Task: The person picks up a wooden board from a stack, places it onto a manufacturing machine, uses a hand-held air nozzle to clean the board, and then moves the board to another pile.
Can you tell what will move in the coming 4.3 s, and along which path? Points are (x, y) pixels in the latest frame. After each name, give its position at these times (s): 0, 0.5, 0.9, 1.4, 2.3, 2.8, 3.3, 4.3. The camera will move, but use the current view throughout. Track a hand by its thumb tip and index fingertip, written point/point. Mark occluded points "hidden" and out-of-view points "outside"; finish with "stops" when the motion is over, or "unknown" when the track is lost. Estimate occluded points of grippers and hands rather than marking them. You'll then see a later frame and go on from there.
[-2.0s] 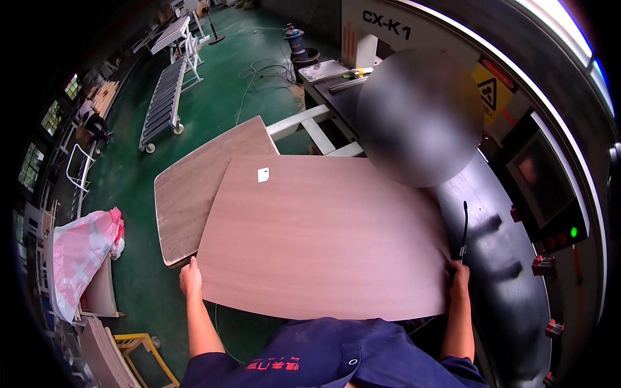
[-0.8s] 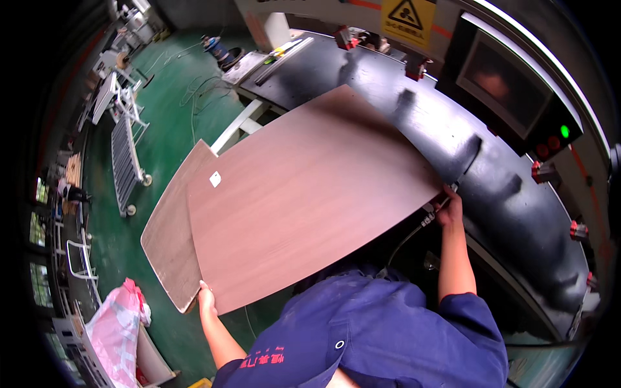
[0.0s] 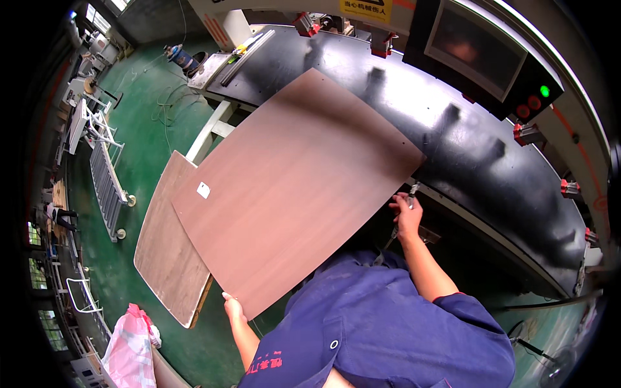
large pinkish-brown board with white label: (291, 188) (291, 178) (300, 141) (310, 119) (306, 105) (305, 105) (301, 106) (295, 108)
air blow gun with black nozzle and hose: (409, 201) (394, 192) (376, 190) (368, 196) (357, 179) (371, 169) (402, 136) (332, 65)
left hand: (222, 292)/(235, 294) (235, 283)/(246, 288) (279, 241)/(282, 248) (297, 211)/(305, 217) (304, 191)/(313, 197) (308, 191)/(315, 199) (320, 189)/(322, 197) (317, 197)/(320, 210)
right hand: (399, 195)/(398, 194) (382, 191)/(385, 193) (365, 193)/(367, 195) (356, 201)/(358, 191) (346, 183)/(348, 175) (360, 168)/(362, 173) (381, 138)/(377, 133) (329, 56)/(330, 74)

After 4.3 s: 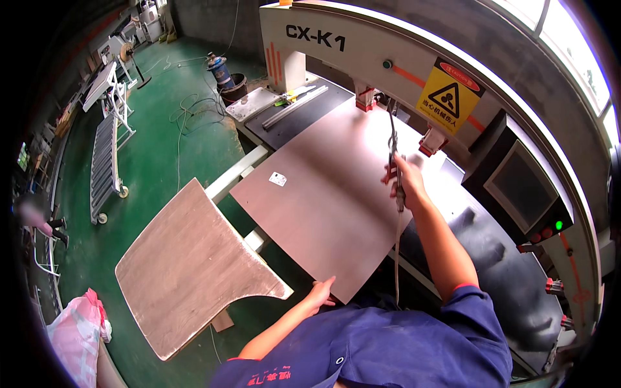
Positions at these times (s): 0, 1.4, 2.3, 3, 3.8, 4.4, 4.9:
air blow gun with black nozzle and hose: (395, 163) (389, 119) (407, 253) (376, 263) (388, 280) (395, 300) (402, 308)
left hand: (333, 277)/(329, 286) (316, 253)/(315, 258) (317, 270)/(320, 273) (359, 307)/(368, 310) (355, 318)/(361, 326) (355, 327)/(357, 325) (356, 334)/(352, 326)
right hand: (396, 154)/(390, 171) (390, 111)/(382, 128) (412, 238)/(399, 244) (370, 261)/(360, 266) (373, 282)/(370, 277) (398, 279)/(394, 293) (401, 292)/(397, 303)

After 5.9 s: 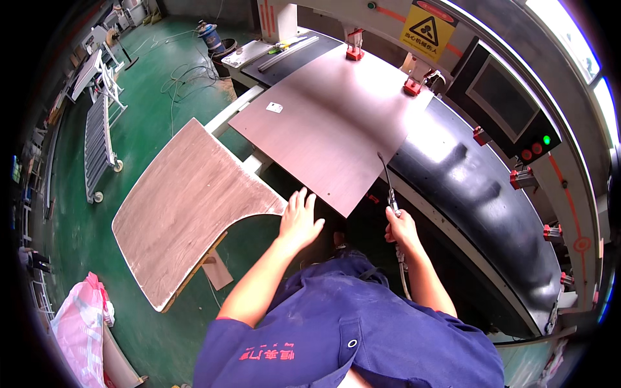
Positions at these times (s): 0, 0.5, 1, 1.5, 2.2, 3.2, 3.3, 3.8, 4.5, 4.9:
air blow gun with black nozzle and hose: (395, 210) (415, 210) (402, 199) (415, 201) (393, 194) (392, 195) (392, 195) (400, 200) (376, 211) (379, 207)
left hand: (322, 221)/(311, 195) (310, 196)/(310, 170) (311, 196)/(311, 171) (311, 197)/(311, 171) (312, 195)/(310, 172) (311, 196)/(311, 172) (311, 195)/(311, 172) (309, 194)/(311, 171) (317, 198)/(311, 173) (329, 202)/(311, 191)
right hand: (387, 208)/(390, 221) (407, 207)/(410, 224) (393, 199)/(397, 216) (406, 199)/(408, 215) (384, 193)/(388, 208) (383, 196)/(386, 211) (383, 197)/(386, 212) (391, 195)/(393, 211) (369, 215)/(375, 228) (371, 211)/(377, 224)

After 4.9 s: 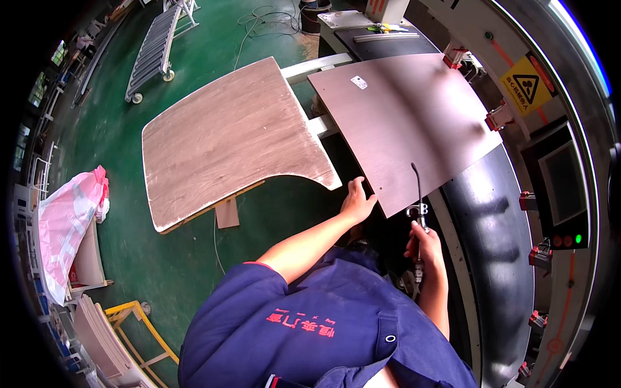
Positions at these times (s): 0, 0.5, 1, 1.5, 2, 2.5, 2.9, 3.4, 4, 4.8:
large pinkish-brown board with white label: (406, 118) (409, 119) (401, 120) (379, 138) (350, 159) (342, 165) (337, 165) (340, 181) (357, 183) (413, 203)
air blow gun with black nozzle and hose: (421, 223) (446, 233) (458, 232) (466, 212) (468, 203) (465, 198) (463, 198) (465, 240) (463, 264) (464, 320)
left hand: (374, 195)/(361, 177) (381, 186)/(376, 188) (361, 187)/(354, 186) (309, 208)/(304, 203) (250, 223)/(252, 222) (231, 228)/(232, 232) (233, 227)/(229, 235) (223, 221)/(213, 233) (236, 207)/(224, 214) (316, 178)/(302, 173)
right hand: (413, 223)/(412, 237) (441, 226)/(436, 238) (453, 226)/(445, 236) (463, 205)/(455, 213) (463, 196)/(458, 204) (460, 190)/(458, 202) (455, 194)/(455, 204) (457, 239)/(455, 247) (456, 265)/(454, 268) (461, 318)/(459, 320)

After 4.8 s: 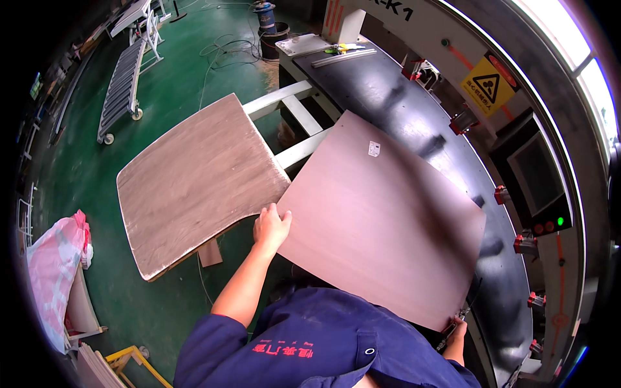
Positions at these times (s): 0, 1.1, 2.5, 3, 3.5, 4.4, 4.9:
large pinkish-brown board with white label: (388, 218) (411, 196) (415, 202) (406, 227) (391, 233) (388, 219) (368, 198)
air blow gun with black nozzle and hose: (460, 318) (436, 318) (420, 303) (471, 272) (453, 269) (432, 308) (412, 296)
left hand: (289, 213)/(274, 209) (331, 146)/(319, 134) (384, 291)/(385, 295) (348, 304)/(343, 308) (309, 312)/(301, 318) (257, 257)/(261, 260) (249, 231)/(250, 221)
right hand: (456, 317)/(454, 319) (432, 315)/(428, 319) (413, 303)/(411, 308) (466, 269)/(464, 274) (445, 270)/(445, 279) (424, 304)/(423, 311) (400, 297)/(403, 303)

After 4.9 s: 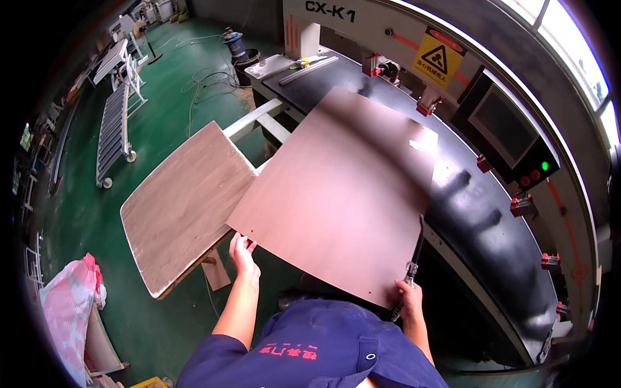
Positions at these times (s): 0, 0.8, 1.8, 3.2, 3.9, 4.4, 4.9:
large pinkish-brown board with white label: (344, 189) (341, 152) (353, 135) (348, 133) stops
air blow gun with black nozzle and hose: (409, 277) (366, 240) (371, 209) (377, 202) (382, 200) (390, 191) (399, 185)
left hand: (242, 238)/(243, 230) (254, 176)/(257, 172) (271, 153)/(273, 149) (298, 178)/(297, 174) (300, 179)/(300, 174) stops
right hand: (397, 281)/(401, 285) (356, 241)/(360, 247) (360, 207)/(363, 215) (362, 203)/(368, 203) (366, 204)/(373, 201) (382, 189)/(389, 197) (393, 182)/(392, 198)

